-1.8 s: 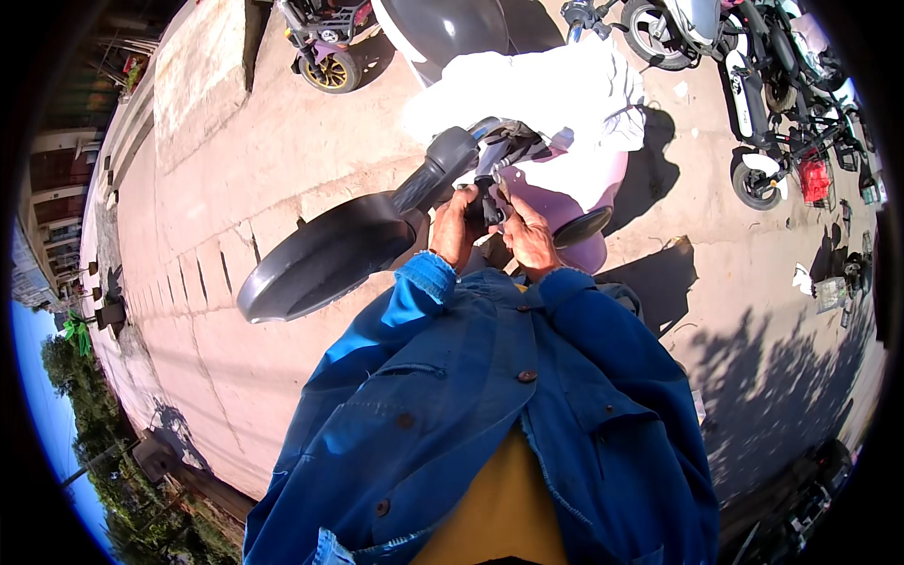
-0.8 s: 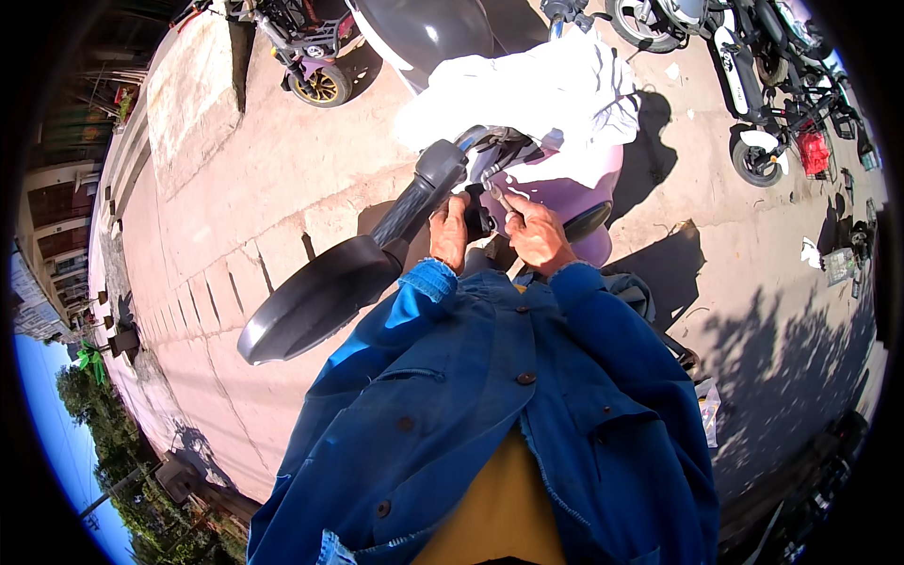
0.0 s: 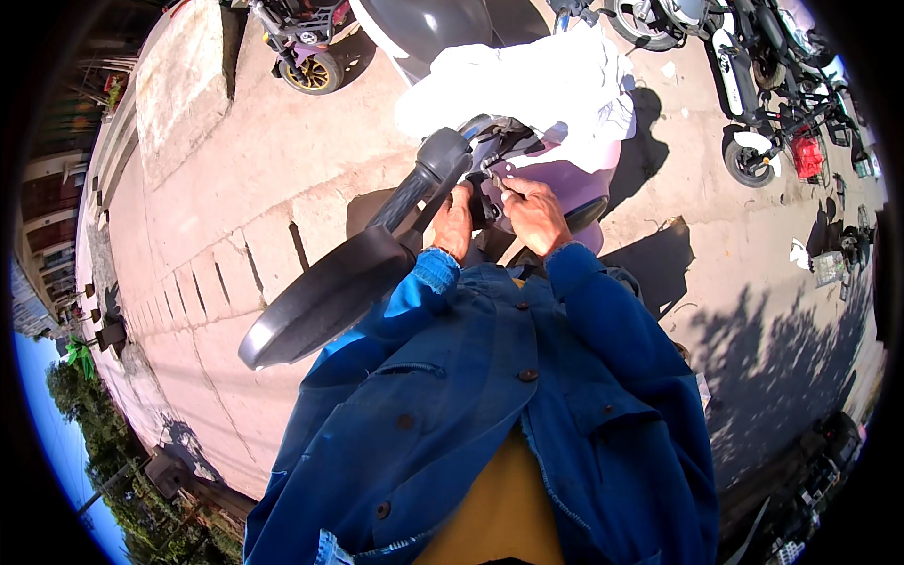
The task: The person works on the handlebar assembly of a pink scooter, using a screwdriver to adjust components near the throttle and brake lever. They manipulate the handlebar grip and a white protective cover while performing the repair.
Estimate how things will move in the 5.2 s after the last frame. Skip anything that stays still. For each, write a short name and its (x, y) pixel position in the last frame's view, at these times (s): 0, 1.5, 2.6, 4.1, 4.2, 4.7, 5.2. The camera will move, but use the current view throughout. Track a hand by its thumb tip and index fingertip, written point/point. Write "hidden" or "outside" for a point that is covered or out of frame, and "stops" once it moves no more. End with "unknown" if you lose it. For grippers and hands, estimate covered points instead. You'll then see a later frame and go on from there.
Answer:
small open-end metal wrench: (501, 186) (524, 198) (502, 197) (500, 218) (503, 208) (529, 189) (545, 166)
black brake master cylinder with lever: (477, 199) (478, 205) (487, 208) (492, 204) (489, 197) (490, 179) (494, 147)
left hand: (460, 184)/(472, 186) (478, 189)/(478, 196) (481, 188)/(478, 196) (492, 178)/(474, 196) (495, 180)/(479, 198) (495, 204)/(478, 179) (502, 178)/(484, 164)
right hand: (507, 193)/(501, 184) (532, 190)/(513, 206) (491, 200)/(485, 214) (478, 227)/(489, 221) (488, 224)/(493, 211) (520, 187)/(518, 192) (547, 176)/(535, 180)

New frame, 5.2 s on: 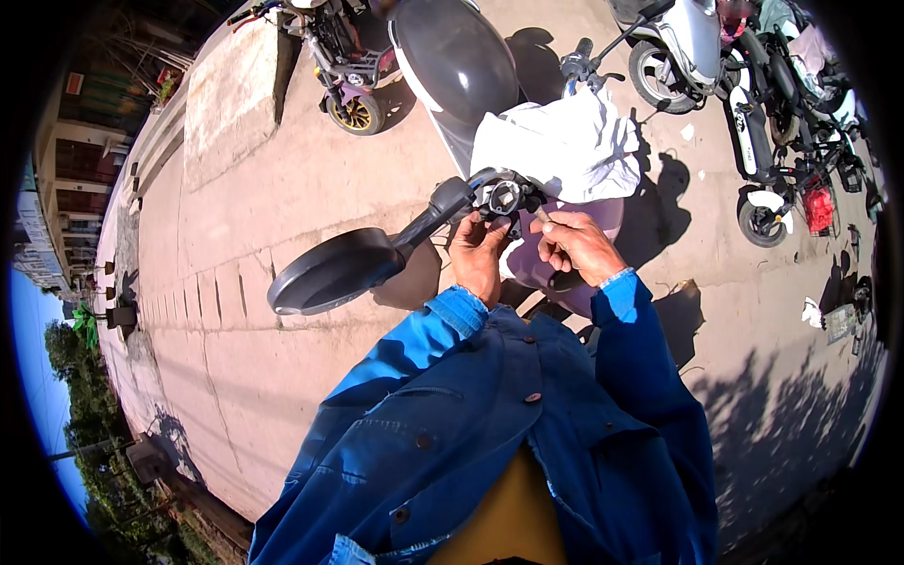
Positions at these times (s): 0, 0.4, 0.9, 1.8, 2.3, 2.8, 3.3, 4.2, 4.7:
small open-end metal wrench: (544, 218) (546, 187) (530, 189) (523, 198) (525, 196) (541, 229) (542, 224) (545, 197) (532, 201)
black brake master cylinder with lever: (501, 198) (516, 182) (502, 182) (496, 181) (501, 174) (497, 176) (494, 177) (489, 168) (489, 167)
left hand: (506, 226)/(491, 213) (510, 220)/(490, 204) (483, 210)/(485, 201) (493, 166)/(498, 168) (502, 203)/(528, 155) (496, 207)/(518, 177) (487, 205)/(515, 178) (483, 197)/(506, 170) (482, 194)/(505, 169)
right hand: (545, 226)/(535, 230) (521, 207)/(527, 173) (498, 201)/(524, 173) (488, 200)/(508, 185) (496, 199)/(514, 182) (540, 229)/(547, 220) (547, 233)/(552, 226) (537, 200)/(540, 196) (525, 208)/(529, 199)

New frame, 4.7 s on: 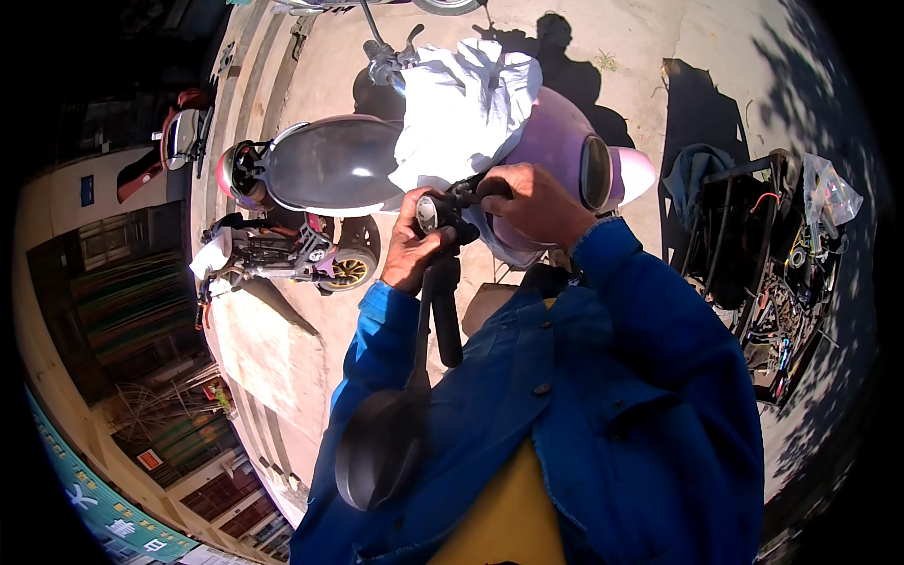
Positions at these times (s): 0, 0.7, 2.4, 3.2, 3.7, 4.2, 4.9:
small open-end metal wrench: (487, 191) (481, 212) (479, 222) (477, 236) (490, 236) (486, 210) (538, 192)
black brake master cylinder with lever: (431, 213) (437, 217) (437, 232) (442, 242) (438, 220) (442, 210) (504, 168)
left hand: (452, 236)/(443, 198) (448, 225)/(450, 198) (457, 236)/(449, 212) (462, 250)/(455, 221) (459, 226)/(451, 205) (468, 221)/(454, 190) (439, 222)/(436, 196)
right hand: (489, 202)/(485, 191) (496, 223)/(479, 217) (469, 227)/(454, 233) (474, 245)/(461, 244) (492, 213)/(482, 231) (473, 223)/(474, 226) (531, 175)/(518, 188)

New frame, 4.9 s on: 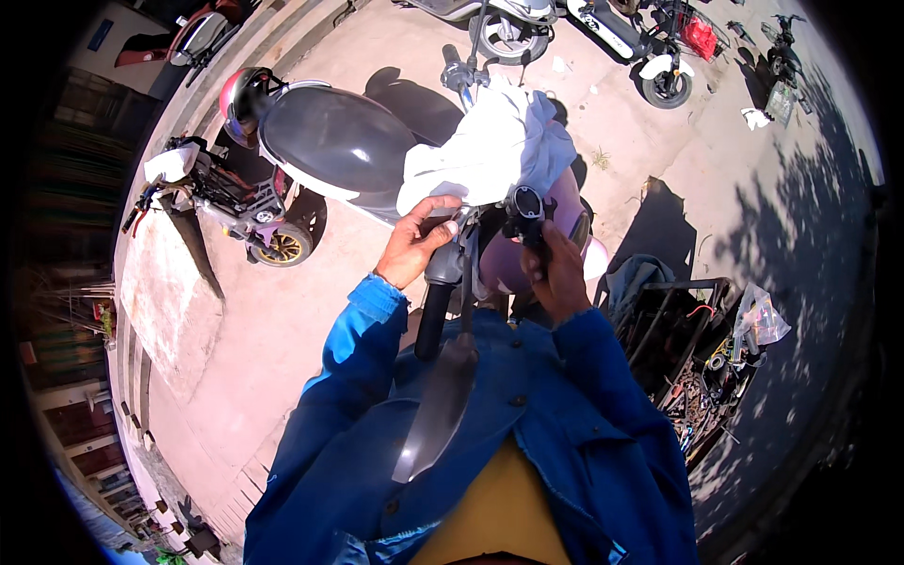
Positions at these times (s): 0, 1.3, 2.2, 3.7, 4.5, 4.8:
small open-end metal wrench: (545, 237) (514, 231) (521, 198) (509, 223) (514, 232) (528, 239)
black brake master cylinder with lever: (527, 206) (474, 210) (488, 218) (472, 213) stops
left hand: (455, 226)/(459, 203) (453, 225)/(457, 211) (471, 224)/(481, 186) (452, 225)/(467, 231) (453, 223)/(475, 221) (454, 218)/(476, 226)
right hand: (547, 221)/(530, 227) (493, 240)/(492, 230) (522, 228)/(520, 214) (492, 233)/(493, 233) (487, 245)/(495, 235) (514, 249)/(511, 247)

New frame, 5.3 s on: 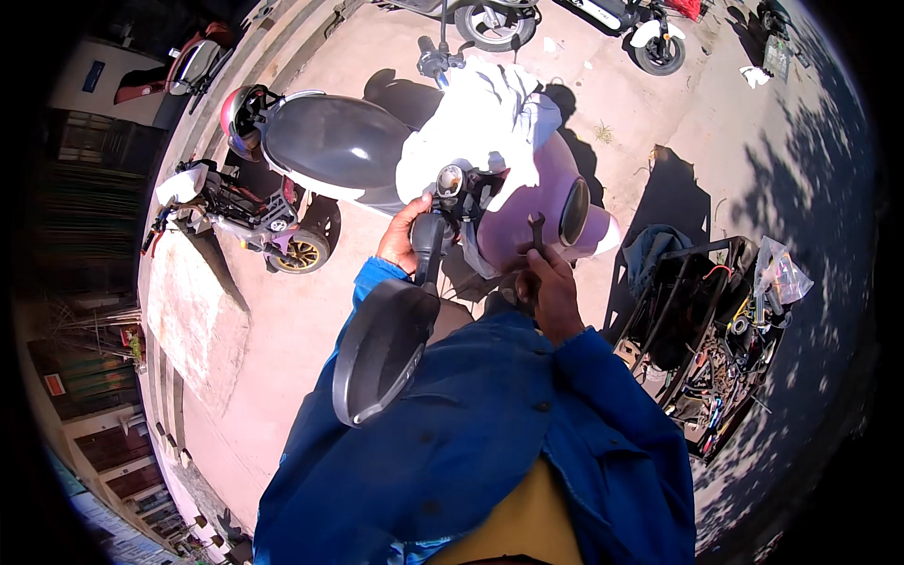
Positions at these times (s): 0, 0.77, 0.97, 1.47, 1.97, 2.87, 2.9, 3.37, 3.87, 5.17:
small open-end metal wrench: (538, 240) (536, 215) (501, 185) (508, 193) (539, 240) (584, 317) (586, 322) (657, 419) hidden hidden
left hand: (422, 194)/(447, 202) (414, 182)/(437, 188) (416, 185)/(439, 190) (413, 196)/(430, 200) (387, 263)/(399, 259) (416, 230)/(429, 217) (409, 226)/(424, 216) (387, 201)/(403, 194) (390, 184)/(407, 173) (407, 151)/(395, 130)
right hand: (534, 250)/(521, 248) (522, 235)/(519, 230) (490, 201)/(494, 195) (490, 204)/(493, 209) (523, 207)/(515, 213) (576, 324)/(568, 314) (579, 328)/(571, 319) (636, 417)/(646, 406) (668, 401)/(670, 393) (529, 351)/(534, 348)

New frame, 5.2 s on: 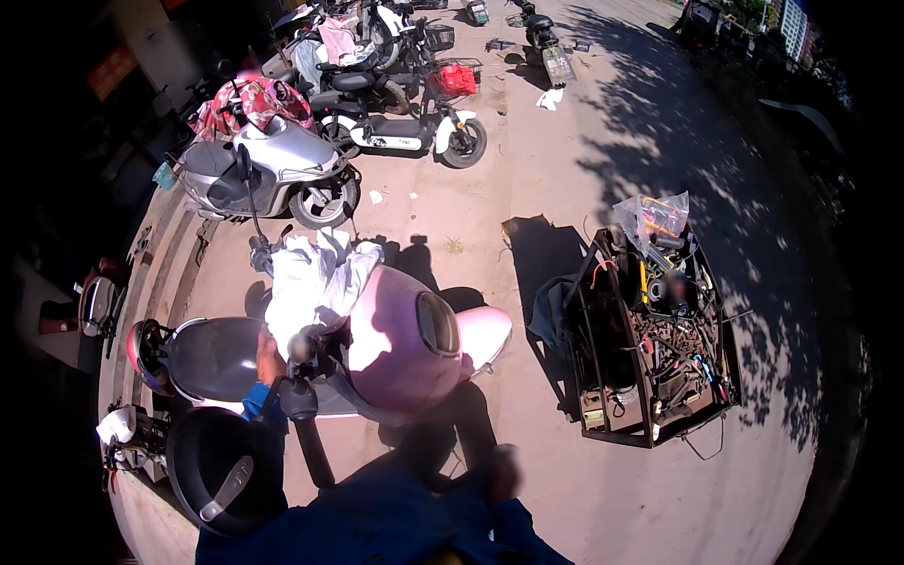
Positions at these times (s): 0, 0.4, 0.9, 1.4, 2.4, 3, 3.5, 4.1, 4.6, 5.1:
white woven protective cover: (318, 282) (318, 282) (318, 282) (348, 317) (346, 338) (345, 335) (341, 338) (334, 345) (308, 371) (308, 371)
left hand: (281, 343)/(265, 328) (276, 344)/(255, 323) (313, 358)/(279, 328) (346, 335)/(322, 302) (363, 406)/(361, 399) (371, 388)/(366, 376) (362, 388)/(358, 377) (318, 410)/(314, 396) (309, 418)/(310, 401) (310, 425)/(317, 410)
right hand: (496, 464)/(500, 458) (470, 439)/(470, 430) (499, 431)/(492, 420) (504, 446)/(501, 434) (339, 382)/(353, 350) (341, 383)/(351, 348) (335, 383)/(350, 349) (341, 390)/(343, 368) (320, 416)/(319, 400) (331, 418)/(324, 407)

